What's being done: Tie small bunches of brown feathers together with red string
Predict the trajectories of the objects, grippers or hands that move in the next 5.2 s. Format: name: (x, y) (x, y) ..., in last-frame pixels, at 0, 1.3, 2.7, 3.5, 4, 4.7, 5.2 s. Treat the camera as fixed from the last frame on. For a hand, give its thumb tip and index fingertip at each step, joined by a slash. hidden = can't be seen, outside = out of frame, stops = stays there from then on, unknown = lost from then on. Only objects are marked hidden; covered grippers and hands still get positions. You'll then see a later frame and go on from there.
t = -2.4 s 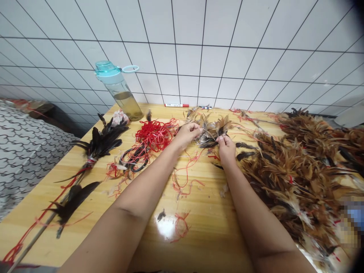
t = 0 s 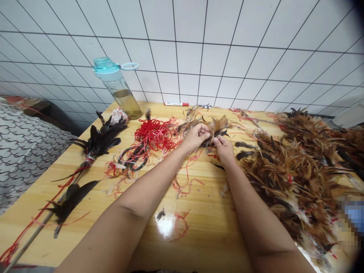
small bunch of brown feathers: (218, 127) (220, 127) (221, 126) (218, 127) (226, 125) (225, 125) (223, 126)
left hand: (210, 136)/(208, 132) (207, 136)/(208, 139) (209, 134)/(205, 134) (210, 134)/(209, 134) (199, 142)/(202, 142) (204, 139)/(208, 136) (205, 137)/(207, 138)
right hand: (213, 138)/(214, 143) (215, 138)/(212, 140) (217, 137)/(214, 140) (212, 139)/(212, 143) (222, 134)/(218, 139) (219, 136)/(217, 139) (218, 137)/(216, 140)

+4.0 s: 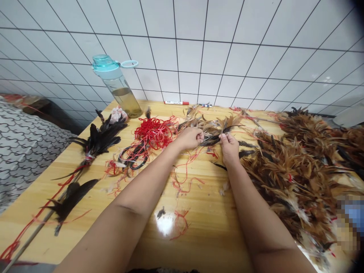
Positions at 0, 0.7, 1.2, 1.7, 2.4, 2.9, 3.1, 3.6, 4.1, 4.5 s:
small bunch of brown feathers: (227, 124) (226, 124) (224, 125) (222, 125) (217, 128) (224, 124) (224, 124) (222, 125) (219, 126) (218, 127)
left hand: (200, 141)/(202, 141) (205, 138)/(209, 135) (206, 136)/(207, 137) (207, 137)/(208, 139) (205, 137)/(207, 137) (202, 130)/(203, 132) (204, 130)/(204, 131) (209, 139)/(209, 140) (212, 137)/(209, 136) (214, 137)/(210, 136)
right hand: (222, 133)/(219, 138) (220, 135)/(217, 138) (219, 136)/(216, 140) (218, 137)/(216, 142) (211, 140)/(213, 146) (219, 135)/(217, 139) (218, 135)/(216, 138) (216, 137)/(216, 140) (214, 138)/(215, 142) (212, 139)/(213, 144)

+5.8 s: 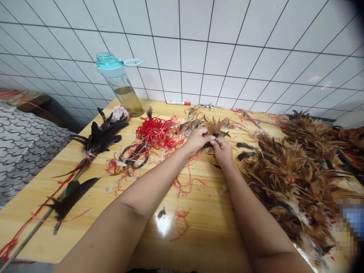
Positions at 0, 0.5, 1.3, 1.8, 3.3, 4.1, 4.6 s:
small bunch of brown feathers: (216, 128) (221, 126) (224, 126) (223, 126) (217, 129) stops
left hand: (217, 138)/(209, 139) (193, 126)/(193, 128) (188, 131)/(188, 132) (196, 129)/(195, 130) (215, 138)/(208, 140) (217, 139)/(211, 138) (217, 142)/(212, 143)
right hand: (212, 140)/(212, 145) (217, 137)/(215, 143) (219, 136)/(217, 142) (219, 137)/(216, 143) (214, 138)/(213, 144) (211, 140)/(210, 146) (210, 142)/(210, 149)

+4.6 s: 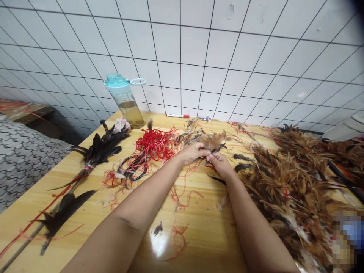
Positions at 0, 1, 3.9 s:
left hand: (214, 154)/(209, 155) (212, 147)/(207, 150) (136, 170)/(139, 170)
right hand: (207, 154)/(207, 160) (205, 155)/(205, 159) (212, 148)/(211, 154)

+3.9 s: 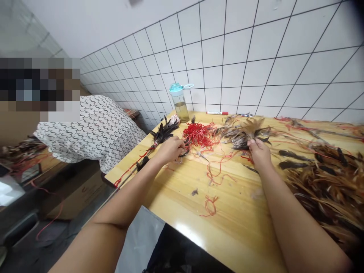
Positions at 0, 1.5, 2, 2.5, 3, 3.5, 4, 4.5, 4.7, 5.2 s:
small bunch of brown feathers: (252, 129) (253, 130) (252, 130) (251, 130) (235, 132) (230, 133) (223, 136) stops
piece of red string: hidden (169, 157) (166, 161) (174, 154) (217, 149) (221, 154) (218, 159) stops
left hand: (183, 148)/(184, 149) (177, 145)/(175, 147) (168, 153)/(165, 156) (175, 150)/(174, 151) (212, 143)/(209, 144) (219, 149)/(217, 148) (215, 152)/(218, 151) (213, 151)/(214, 151) (215, 152)/(217, 151) (214, 151)/(214, 151)

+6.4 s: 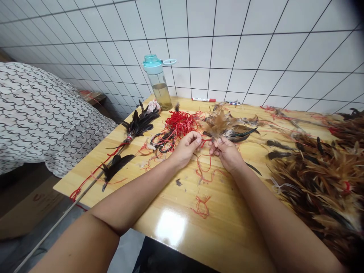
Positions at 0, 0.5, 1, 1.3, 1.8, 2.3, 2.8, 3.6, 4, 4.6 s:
left hand: (205, 139)/(201, 141) (202, 136)/(198, 135) (201, 141)/(200, 144) (196, 138)/(195, 140) (199, 136)/(197, 138) (205, 142)/(204, 144) (203, 138)/(198, 142) (205, 140)/(203, 139) (204, 139)/(199, 142) (196, 134)/(193, 136)
right hand: (214, 138)/(216, 145) (211, 140)/(214, 146) (210, 140)/(214, 147) (214, 138)/(216, 146) (214, 139)/(219, 144) (209, 141)/(214, 147) (212, 140)/(216, 147) (209, 146)/(214, 150) (211, 140)/(215, 147) (218, 138)/(223, 144)

